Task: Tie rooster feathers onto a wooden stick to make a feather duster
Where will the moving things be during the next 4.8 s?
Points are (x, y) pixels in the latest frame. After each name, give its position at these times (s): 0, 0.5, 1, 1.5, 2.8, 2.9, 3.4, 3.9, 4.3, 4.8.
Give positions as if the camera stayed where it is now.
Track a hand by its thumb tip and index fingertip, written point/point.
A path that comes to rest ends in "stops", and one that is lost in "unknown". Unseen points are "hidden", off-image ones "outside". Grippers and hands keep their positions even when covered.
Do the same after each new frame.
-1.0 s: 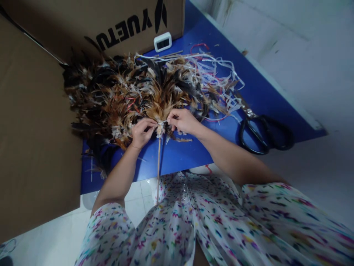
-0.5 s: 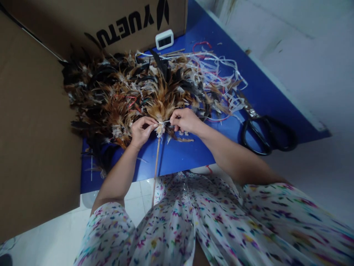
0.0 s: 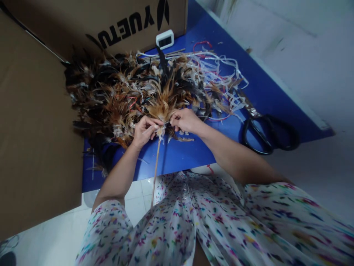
left hand: (158, 126)/(153, 127) (160, 124)/(155, 125) (162, 127)/(158, 127) (159, 127)/(161, 128) (162, 129)/(155, 128) (161, 129)/(155, 129) (156, 127)/(156, 128) (156, 125)/(157, 126) stops
right hand: (173, 123)/(171, 125) (171, 125)/(170, 126) (166, 127)/(167, 129) (164, 126)/(162, 127) (164, 129)/(163, 132) (164, 130)/(163, 132) (161, 122)/(156, 123) (161, 121)/(156, 119) (160, 122)/(156, 122) (161, 122)/(158, 123)

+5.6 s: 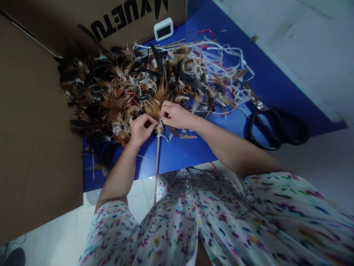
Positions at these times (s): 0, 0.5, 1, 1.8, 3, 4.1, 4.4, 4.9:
feather duster on a wooden stick: (160, 124) (159, 125) (159, 124) (149, 114) (138, 100) (97, 110) (104, 105) (93, 118)
left hand: (157, 122)/(154, 124) (155, 125)/(154, 126) (155, 125)/(155, 122) (153, 116)/(149, 124) (146, 100)/(146, 110) (103, 104)/(100, 112) (107, 99)/(106, 107) (76, 110)/(99, 118)
right hand: (164, 119)/(164, 119) (165, 119)/(165, 119) (164, 118)/(162, 119) (173, 89)/(171, 91) (161, 95)/(161, 94) (170, 144)/(160, 134) (165, 126)/(157, 119) (161, 104)/(158, 96)

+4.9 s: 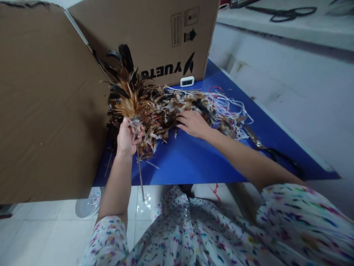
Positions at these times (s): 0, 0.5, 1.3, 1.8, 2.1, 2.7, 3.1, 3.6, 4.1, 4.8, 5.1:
feather duster on a wooden stick: (134, 122) (153, 112) (154, 118) (154, 118) (152, 117) (152, 118) (151, 118) (148, 117) (144, 116) (146, 116) (151, 117)
dark feather tuft with a curled black tip: hidden hidden hidden hidden hidden hidden hidden hidden hidden (181, 75) (196, 79)
left hand: (128, 115)/(137, 123) (153, 112)/(151, 115) (153, 118)/(153, 119) (153, 118)/(154, 120) (152, 118)/(153, 121) (151, 118)/(152, 121) (151, 118)/(151, 120) (148, 116)/(148, 120) (142, 114)/(145, 119) (144, 115)/(147, 120) (148, 115)/(153, 120)
right hand: (179, 126)/(177, 120) (197, 133)/(202, 124) (172, 124)/(175, 122) (197, 110)/(207, 105) (186, 107)/(191, 105) unknown

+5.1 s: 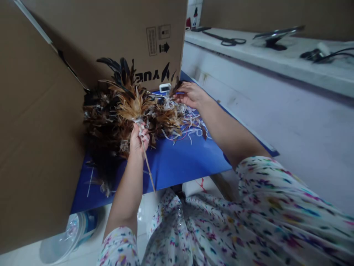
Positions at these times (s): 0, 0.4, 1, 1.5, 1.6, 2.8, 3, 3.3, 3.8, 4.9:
feather duster on a wooden stick: (138, 122) (142, 123) (142, 123) (147, 125) (148, 125) (156, 125) (171, 120) (172, 125) (162, 123) (155, 126)
dark feather tuft with a curled black tip: (177, 86) (199, 87) (225, 64) (200, 81) (198, 85) (216, 98) (212, 100) (217, 97) (237, 96) (193, 116)
left hand: (134, 120)/(141, 125) (139, 120)/(145, 123) (140, 120)/(145, 125) (147, 122)/(148, 126) (149, 123)/(149, 127) (153, 124)/(160, 125) (170, 122)/(173, 124) (172, 124)/(171, 129) (160, 123)/(162, 130) (154, 124)/(155, 133)
right hand: (174, 90)/(177, 89) (190, 95)/(189, 94) (206, 73)/(208, 74) (188, 93)/(193, 94) (186, 97)/(192, 99) (209, 98)/(200, 99) (201, 104)/(194, 104) (211, 99)/(203, 98) (232, 94)/(224, 93) (179, 126)/(178, 119)

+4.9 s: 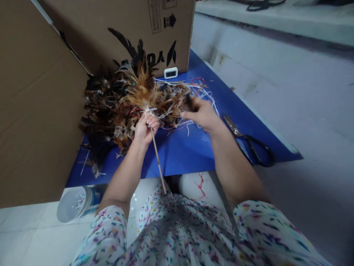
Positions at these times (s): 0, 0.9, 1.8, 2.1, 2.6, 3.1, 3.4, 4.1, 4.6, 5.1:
feather duster on a wooden stick: (147, 112) (153, 112) (161, 116) (164, 117) (164, 116) (163, 117) (150, 113) (136, 107) (139, 110) (144, 110)
black and orange feather tuft: hidden (219, 63) (167, 101) (171, 104) (167, 97) (162, 101) hidden hidden hidden hidden
small brown feather tuft: hidden hidden hidden hidden hidden hidden hidden hidden (177, 85) (183, 77)
left hand: (147, 111)/(146, 120) (150, 111)/(155, 114) (162, 117)/(164, 117) (161, 118)/(164, 119) (168, 118)/(167, 122) (166, 118)/(166, 122) (150, 111)/(152, 114) (135, 107)/(137, 110) (139, 108)/(141, 110) (144, 109)/(146, 112)
right hand: (172, 114)/(173, 105) (199, 84)/(198, 85) (158, 110)/(168, 115) (161, 111)/(169, 115) (162, 113)/(168, 117) (160, 112)/(164, 115) (179, 97)/(175, 102) (162, 109)/(157, 104) (170, 87)/(173, 90) (171, 85)/(174, 85)

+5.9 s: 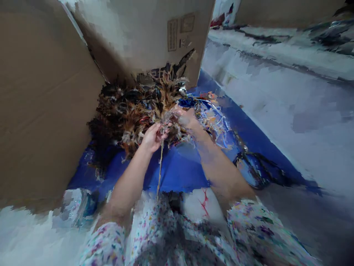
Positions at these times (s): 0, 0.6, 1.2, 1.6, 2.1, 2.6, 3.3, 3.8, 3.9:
small brown feather tuft: (180, 112) (175, 114) (169, 115) (174, 113) (176, 114) (181, 112) (182, 113) (178, 113) (176, 110)
left hand: (164, 123)/(165, 123) (166, 125)/(166, 125) (161, 121)/(159, 126) (167, 123)/(164, 126) (171, 125)/(167, 128) (172, 124)/(173, 126) (177, 122)/(172, 129) (172, 122)/(168, 128) (170, 120)/(166, 125)
right hand: (168, 115)/(169, 114) (169, 119)/(169, 118) (159, 123)/(163, 129) (160, 121)/(164, 125) (162, 124)/(168, 127) (166, 120)/(173, 123) (165, 121)/(173, 124) (165, 120)/(171, 124) (167, 118)/(171, 122)

